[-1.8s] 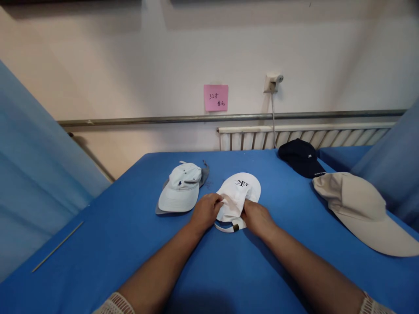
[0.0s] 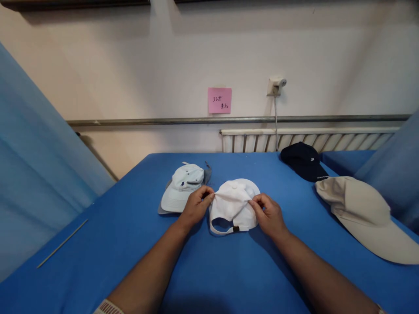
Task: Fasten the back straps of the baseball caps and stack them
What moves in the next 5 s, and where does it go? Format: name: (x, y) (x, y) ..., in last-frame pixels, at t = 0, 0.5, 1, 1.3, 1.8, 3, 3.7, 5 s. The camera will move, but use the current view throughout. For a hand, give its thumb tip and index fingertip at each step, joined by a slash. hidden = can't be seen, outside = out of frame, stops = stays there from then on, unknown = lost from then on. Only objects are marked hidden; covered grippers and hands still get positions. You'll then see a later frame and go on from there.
white cap with black CK logo: (234, 205) (234, 206) (232, 213) (231, 213) (230, 214) (240, 183) (271, 158) (268, 162)
left hand: (214, 195)/(215, 198) (215, 196)/(216, 199) (222, 200)/(221, 191) (222, 200)/(222, 195) (219, 198)/(220, 195) (220, 201)/(220, 200) (223, 207)/(224, 207) (220, 211)/(223, 210)
right hand: (252, 202)/(253, 207) (250, 205)/(250, 211) (239, 218)/(242, 223) (238, 221)/(239, 225) (259, 194)/(262, 191) (270, 193)/(270, 191) (278, 172)/(281, 173) (269, 187)/(271, 186)

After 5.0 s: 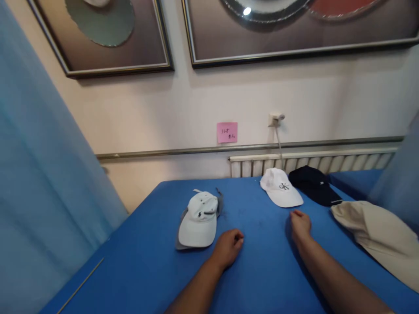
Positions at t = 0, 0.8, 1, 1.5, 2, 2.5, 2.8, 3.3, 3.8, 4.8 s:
pale blue baseball cap: (200, 218) (203, 214) (230, 205) (253, 242) (258, 225) (257, 223) (258, 225) (254, 222) (254, 218) (251, 217)
left hand: (242, 242)/(244, 241) (204, 216)/(205, 211) (219, 222)/(224, 215) (227, 218)/(232, 214) (240, 216)/(238, 208) (253, 233)/(251, 219) (246, 227)/(244, 218) (231, 217)/(229, 213) (258, 241)/(256, 228) (250, 242)/(250, 235)
right hand: (287, 212)/(289, 212) (275, 226)/(273, 224) (280, 221)/(278, 219) (277, 218)/(276, 218) (275, 218)/(275, 220) (264, 235)/(261, 229) (273, 219)/(272, 220) (272, 217)/(273, 221) (271, 219)/(271, 222) (264, 259)/(265, 244)

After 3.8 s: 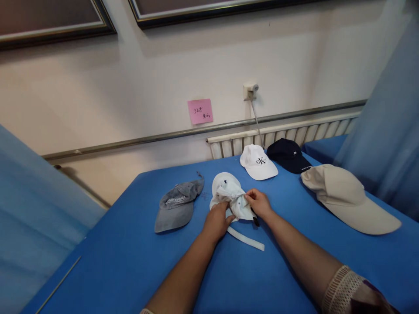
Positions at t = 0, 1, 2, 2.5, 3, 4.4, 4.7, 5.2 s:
pale blue baseball cap: (230, 197) (225, 197) stops
left hand: (233, 217)/(231, 206) (223, 220)/(224, 213) (231, 233)/(232, 225) (216, 214)/(217, 211) (234, 236)/(238, 231) (228, 220)/(228, 224) stops
right hand: (245, 195)/(246, 198) (235, 231)/(238, 219) (244, 232)/(237, 223) (244, 222)/(240, 221) (248, 226)/(240, 227) (237, 219)/(235, 213) stops

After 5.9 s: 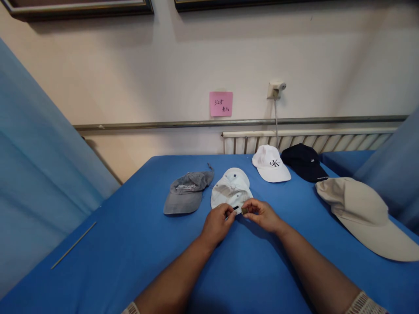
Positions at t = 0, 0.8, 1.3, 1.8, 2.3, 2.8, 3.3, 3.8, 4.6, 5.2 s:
left hand: (235, 213)/(235, 215) (237, 214)/(236, 218) (235, 216)/(236, 220) (233, 215)/(235, 218) (233, 213)/(234, 216) (234, 215)/(235, 218) (235, 212)/(235, 215) (234, 211)/(235, 213) (236, 214)/(238, 208) (235, 215)/(236, 206)

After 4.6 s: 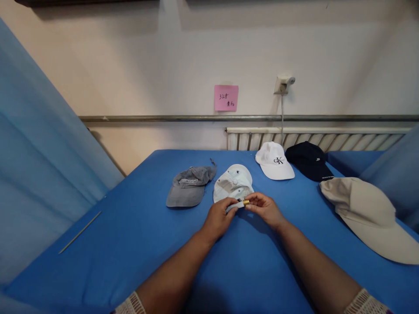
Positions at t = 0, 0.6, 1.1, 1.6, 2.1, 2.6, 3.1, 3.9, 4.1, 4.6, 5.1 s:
left hand: (238, 209)/(240, 203) (237, 210)/(238, 201) (228, 201)/(229, 193) (244, 215)/(246, 204) (235, 204)/(234, 200) (238, 209)/(240, 206) stops
right hand: (246, 208)/(246, 201) (246, 207)/(247, 200) (251, 205)/(251, 199) (246, 209)/(246, 203) (250, 196)/(249, 202) (243, 204)/(245, 209) (247, 199)/(246, 210) (243, 206)/(243, 195) (242, 205)/(242, 196) (242, 205)/(242, 198) (242, 200)/(243, 200)

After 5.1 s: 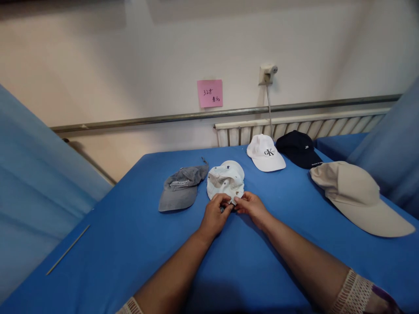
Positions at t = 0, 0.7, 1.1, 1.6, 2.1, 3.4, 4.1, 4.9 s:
right hand: (234, 197)/(235, 198) (231, 208)/(234, 195) (232, 206)/(234, 195) (232, 206)/(234, 195) (234, 200)/(239, 199) (236, 195)/(236, 202) stops

